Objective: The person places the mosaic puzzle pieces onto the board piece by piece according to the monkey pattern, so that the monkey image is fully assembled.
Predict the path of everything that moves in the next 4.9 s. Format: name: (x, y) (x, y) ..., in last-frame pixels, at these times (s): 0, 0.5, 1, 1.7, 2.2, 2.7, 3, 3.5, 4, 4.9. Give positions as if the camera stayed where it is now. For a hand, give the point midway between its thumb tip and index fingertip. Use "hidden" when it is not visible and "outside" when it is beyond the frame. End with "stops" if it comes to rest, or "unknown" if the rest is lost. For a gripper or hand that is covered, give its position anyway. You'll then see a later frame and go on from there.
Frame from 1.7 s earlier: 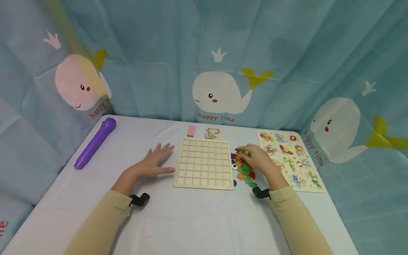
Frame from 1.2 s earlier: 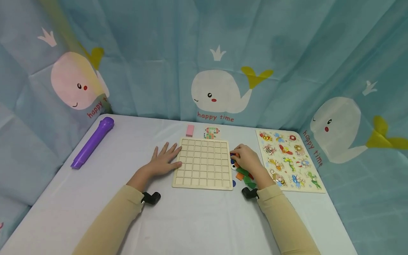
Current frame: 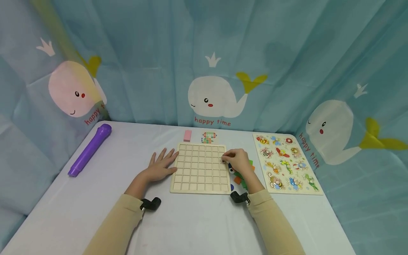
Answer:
orange square tile: hidden hidden hidden hidden (245, 164) (244, 160) (233, 157) (219, 156) (216, 159) (215, 159)
right hand: (218, 158) (216, 159) (229, 158) (241, 159) (241, 164) (239, 160) (228, 157) (216, 156) (211, 158) (228, 159)

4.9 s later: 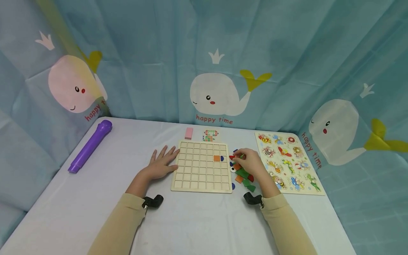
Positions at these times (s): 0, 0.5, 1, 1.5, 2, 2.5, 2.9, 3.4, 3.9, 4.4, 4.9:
red quarter-circle tile: hidden (242, 162) (242, 160) (229, 153) (219, 150) (217, 152) stops
red quarter-circle tile: (231, 157) (231, 157) (231, 157) (231, 157) (231, 157) (231, 157) (231, 157) (231, 157) (233, 156) (235, 153) (237, 151)
right hand: (229, 158) (237, 163) (238, 163) (226, 152) (216, 149) (212, 152) (219, 153) (227, 158) (229, 158) (231, 150) (230, 150)

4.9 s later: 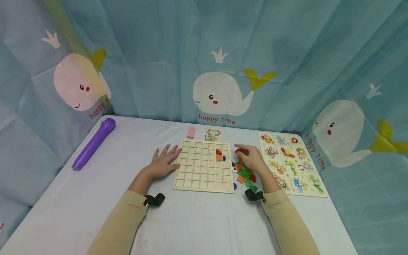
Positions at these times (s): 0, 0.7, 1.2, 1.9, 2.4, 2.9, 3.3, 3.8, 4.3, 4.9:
red quarter-circle tile: (239, 151) (230, 157) (220, 163) stops
right hand: (232, 150) (224, 157) (218, 162) (215, 163) (222, 162) (230, 160) (236, 161) (238, 167) (243, 171) (238, 174)

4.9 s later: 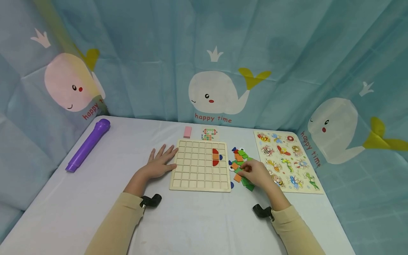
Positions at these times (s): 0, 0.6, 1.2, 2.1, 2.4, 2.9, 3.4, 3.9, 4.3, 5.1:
green square tile: (239, 171) (235, 164) (217, 159) (209, 163) stops
right hand: (235, 173) (233, 166) (214, 160) (204, 163) (206, 161) (219, 160) (233, 160) (229, 168) (229, 169) (227, 166)

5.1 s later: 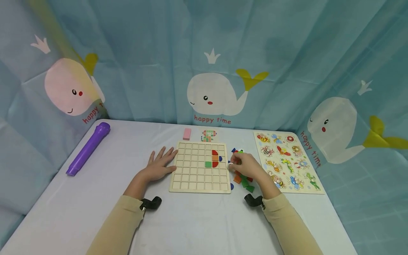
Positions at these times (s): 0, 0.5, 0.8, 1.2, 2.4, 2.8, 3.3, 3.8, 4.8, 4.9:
white eye tile: (231, 164) (215, 158) (211, 158) stops
light green square tile: hidden hidden hidden hidden hidden hidden (243, 161) (240, 163) (221, 153) (218, 152)
right hand: (227, 167) (210, 157) (205, 157) (204, 157) (229, 155) (233, 162) (236, 164) (235, 166) (217, 153) (214, 152)

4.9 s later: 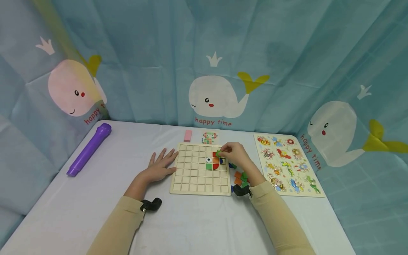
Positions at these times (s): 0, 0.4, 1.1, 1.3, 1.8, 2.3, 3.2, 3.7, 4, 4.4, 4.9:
light green square tile: (219, 154) (212, 152) (209, 154) (209, 155) (209, 155) (209, 155) (209, 155) (209, 155) (209, 155) (209, 155) hidden
light green square tile: (241, 154) (241, 154) (241, 154) (241, 154) (241, 154) (241, 154) (232, 153) (219, 151) (212, 152) (205, 152) (202, 154)
right hand: (215, 154) (208, 152) (205, 153) (210, 152) (226, 150) (236, 152) (229, 154) (216, 151) (209, 151) (202, 151) (198, 153)

